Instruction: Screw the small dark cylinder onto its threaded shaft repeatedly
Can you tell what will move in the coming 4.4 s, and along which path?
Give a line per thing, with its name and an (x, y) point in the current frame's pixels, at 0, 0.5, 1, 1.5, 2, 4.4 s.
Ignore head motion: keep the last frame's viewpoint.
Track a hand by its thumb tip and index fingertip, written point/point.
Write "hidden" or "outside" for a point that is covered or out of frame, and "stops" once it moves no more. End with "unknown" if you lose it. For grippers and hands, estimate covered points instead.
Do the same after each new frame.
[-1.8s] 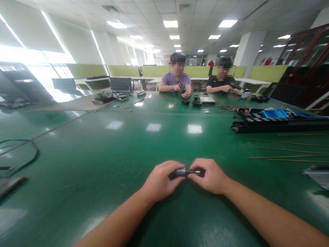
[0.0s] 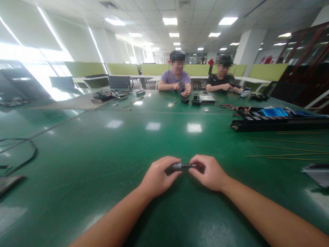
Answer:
left hand: (179, 172)/(181, 163) (178, 171)/(181, 163) (177, 170)/(181, 162) (177, 169)/(179, 161) (175, 167)/(176, 159) (141, 195)/(142, 179)

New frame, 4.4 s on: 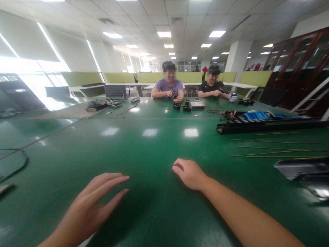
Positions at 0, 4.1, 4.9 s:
right hand: (174, 167)/(173, 169) (175, 171)/(174, 168) (178, 178)/(173, 167)

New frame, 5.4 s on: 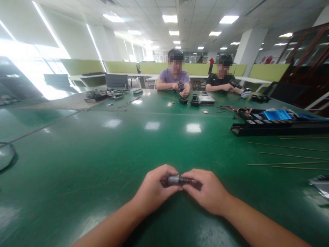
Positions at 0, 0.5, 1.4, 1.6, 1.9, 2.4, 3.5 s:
small grey cylinder with dark shaft: (175, 180) (176, 182) (177, 182) (178, 182) (177, 181) (175, 179) (172, 174)
left hand: (180, 188)/(177, 178) (180, 189)/(178, 181) (179, 188)/(179, 179) (179, 188)/(178, 179) (179, 187)/(178, 179) (178, 184)/(177, 176) (175, 179)/(175, 171)
right hand: (185, 187)/(181, 182) (186, 188)/(182, 182) (186, 186)/(184, 185) (185, 186)/(185, 185) (186, 186)/(186, 184) (188, 182)/(187, 182) (190, 179)/(190, 179)

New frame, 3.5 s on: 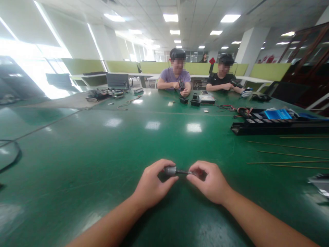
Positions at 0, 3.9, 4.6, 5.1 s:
right hand: (189, 176)/(190, 176) (187, 183)/(179, 174) (187, 188)/(178, 173) (195, 172)/(189, 155)

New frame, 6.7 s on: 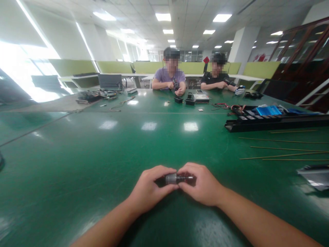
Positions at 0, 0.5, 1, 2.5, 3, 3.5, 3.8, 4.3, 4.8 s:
small grey cylinder with dark shaft: (172, 178) (173, 179) (173, 179) (172, 176) (170, 174) (168, 170) stops
left hand: (177, 187)/(176, 175) (178, 186)/(177, 176) (178, 186)/(177, 175) (176, 183)/(175, 172) (174, 181)/(174, 170) (171, 176)/(171, 165) (171, 175)/(171, 164) stops
right hand: (182, 185)/(177, 178) (182, 185)/(178, 181) (181, 184)/(179, 181) (182, 180)/(181, 180) (181, 178)/(182, 178) (182, 176)/(182, 176) (182, 174)/(183, 175) (184, 173)/(184, 174) (185, 173)/(185, 174)

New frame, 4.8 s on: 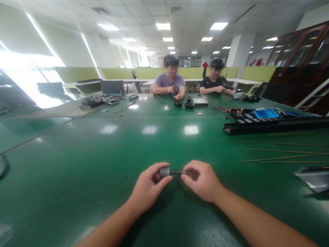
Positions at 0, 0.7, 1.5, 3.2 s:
right hand: (184, 176)/(184, 177) (185, 176)/(185, 177) (185, 175)/(185, 176) (184, 166)/(191, 179)

